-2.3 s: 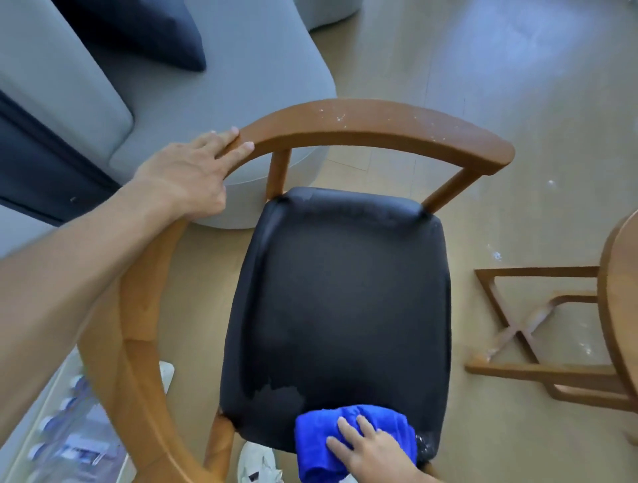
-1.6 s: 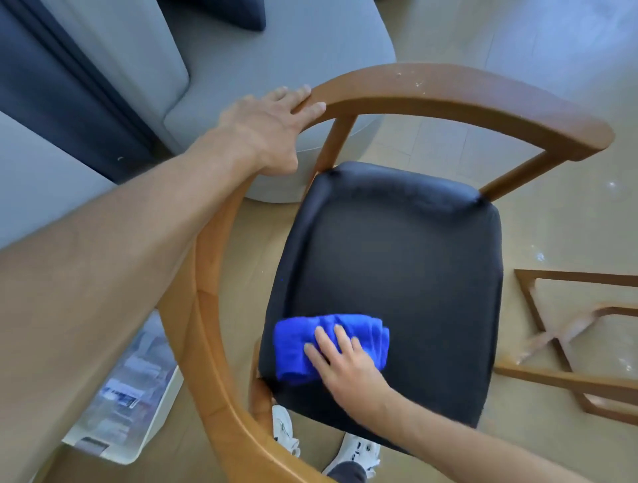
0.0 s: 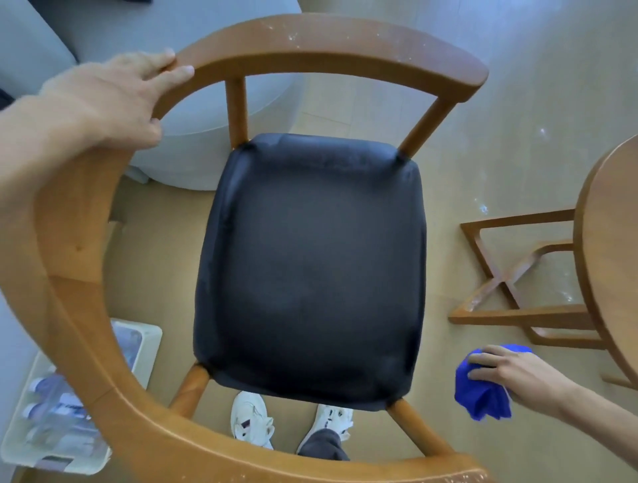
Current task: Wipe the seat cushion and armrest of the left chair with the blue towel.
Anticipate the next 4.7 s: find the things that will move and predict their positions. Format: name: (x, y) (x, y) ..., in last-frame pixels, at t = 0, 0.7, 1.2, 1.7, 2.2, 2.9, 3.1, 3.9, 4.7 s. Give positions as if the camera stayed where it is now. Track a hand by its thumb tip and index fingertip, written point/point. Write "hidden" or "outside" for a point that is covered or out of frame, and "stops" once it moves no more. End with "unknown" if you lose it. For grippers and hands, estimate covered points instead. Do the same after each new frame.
blue towel: (485, 382) (294, 303) (347, 269) (338, 263) (304, 239) (309, 232) (301, 253) (245, 269) (221, 321)
left hand: (163, 122)/(193, 55) (153, 110)/(179, 51) (153, 107)/(177, 46) (156, 110)/(177, 48) (156, 111)/(178, 47) (158, 112)/(178, 45) (160, 114)/(180, 49) (161, 118)/(180, 51) (151, 116)/(171, 48)
right hand: (500, 386)/(461, 378) (311, 338)/(291, 305) (348, 260)/(341, 247) (318, 238)/(336, 243) (311, 205)/(300, 190) (291, 252)/(294, 218) (286, 265)/(293, 239) (236, 282)/(232, 255) (216, 331)/(195, 332)

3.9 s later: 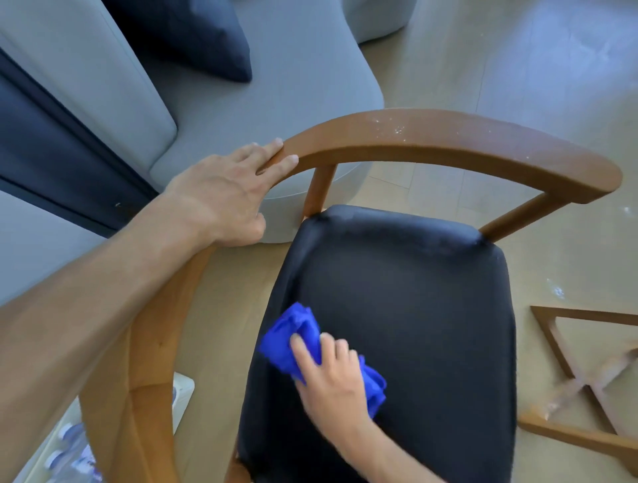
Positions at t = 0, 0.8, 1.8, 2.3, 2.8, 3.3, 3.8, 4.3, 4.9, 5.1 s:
blue towel: (314, 357) (282, 417) (408, 228) (482, 242) (418, 390) (390, 329) (480, 306) (480, 473) outside (478, 427)
right hand: (303, 371)/(303, 339) (276, 429)/(254, 427) (396, 218)/(412, 208) (470, 246)/(473, 222) (419, 397)/(412, 365) (376, 342)/(379, 311) (470, 312)/(476, 283) (499, 465)/(462, 468) outside (491, 437)/(458, 417)

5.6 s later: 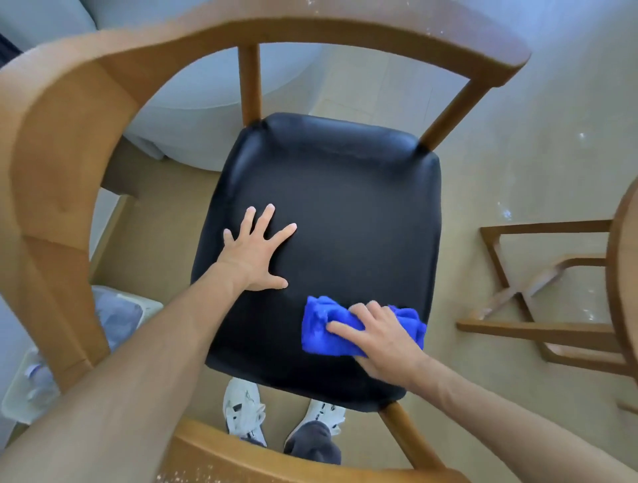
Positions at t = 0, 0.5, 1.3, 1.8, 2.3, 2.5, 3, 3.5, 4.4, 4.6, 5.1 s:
blue towel: (354, 329) (419, 348) (16, 463) (94, 417) outside (156, 476) outside outside (193, 478) outside (65, 328)
left hand: (286, 283)/(291, 222) (259, 241)/(263, 191) outside/(33, 181) (55, 281)/(105, 225) (68, 306)/(117, 247) (103, 350)/(141, 292) (135, 350)/(164, 290) (166, 361)/(191, 306) (70, 277)/(107, 223) (72, 266)/(111, 218) (32, 238)/(86, 193)
right hand: (361, 350)/(334, 326) (406, 349)/(405, 311) outside/(89, 359) (73, 440)/(103, 383) outside outside/(157, 444) outside outside outside/(201, 462) outside outside/(63, 285)

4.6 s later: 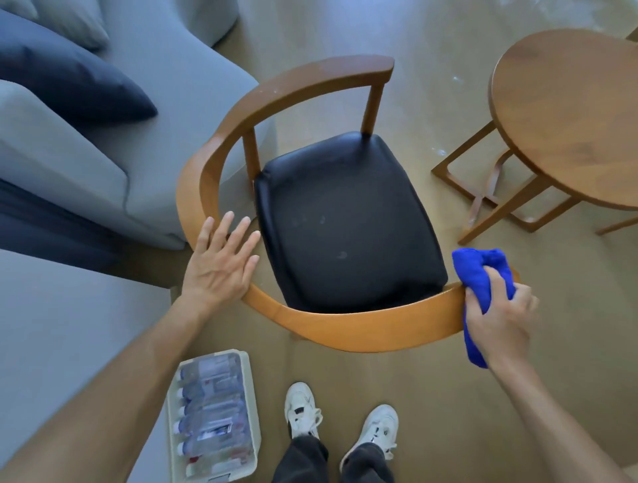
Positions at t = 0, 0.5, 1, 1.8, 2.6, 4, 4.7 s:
blue towel: (482, 295) (264, 290) (460, 282) (365, 219) (396, 96) (309, 214) (274, 206)
left hand: (254, 256)/(248, 237) (237, 247)/(237, 226) (255, 255)/(249, 236) (384, 167)/(387, 109) (434, 63)/(423, 41) (322, 209)/(315, 195) (280, 200)/(277, 187)
right hand: (474, 291)/(490, 276) (232, 292)/(250, 273) (454, 281)/(466, 267) (404, 161)/(382, 144) (434, 41)/(401, 3) (361, 206)/(360, 188) (370, 200)/(364, 185)

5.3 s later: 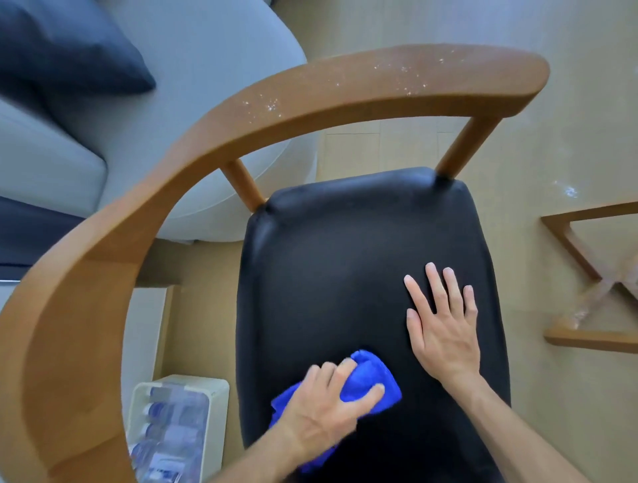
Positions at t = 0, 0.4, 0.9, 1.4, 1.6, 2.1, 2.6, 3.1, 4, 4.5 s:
blue towel: (344, 398) (286, 205) (353, 384) (390, 307) (388, 302) (416, 287) (370, 405) (418, 208) (286, 217) (460, 280)
left hand: (342, 400)/(374, 378) (298, 186)/(291, 162) (347, 401)/(380, 373) (388, 271)/(382, 239) (305, 272)/(298, 242) (297, 290)/(285, 258) (294, 294)/(282, 263) (301, 293)/(288, 260) (294, 288)/(284, 269) (279, 265)/(268, 232)
right hand: (414, 307)/(414, 276) (409, 304)/(408, 271) (467, 294)/(461, 267) (397, 313)/(402, 281) (343, 289)/(376, 251) (435, 282)/(398, 259) (383, 406)/(348, 377) (411, 199)/(436, 167) (280, 222)/(277, 193) (451, 299)/(466, 262)

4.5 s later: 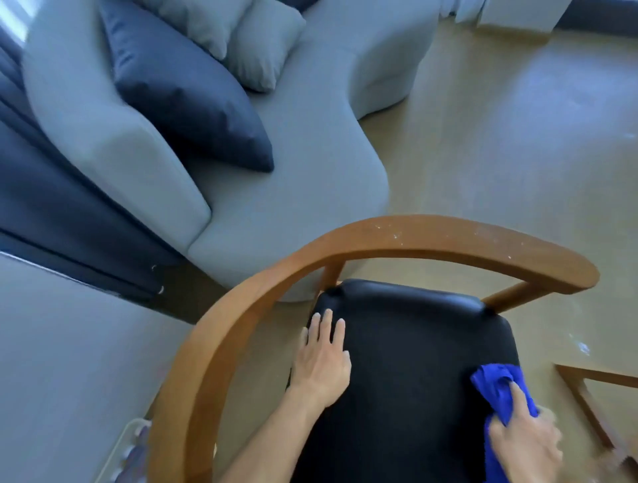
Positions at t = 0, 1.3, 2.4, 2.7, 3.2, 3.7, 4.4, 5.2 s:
blue towel: (501, 408) (570, 301) (558, 244) (516, 229) (562, 252) outside hidden hidden
left hand: (345, 348)/(339, 314) (295, 256)/(277, 216) (296, 266)/(272, 240) (295, 271)/(270, 245) (295, 269)/(269, 247) (549, 227)/(535, 226) unknown
right hand: (493, 425)/(508, 392) (585, 290)/(607, 285) (547, 250)/(557, 222) (501, 233)/(520, 209) (547, 263)/(560, 231) outside unknown

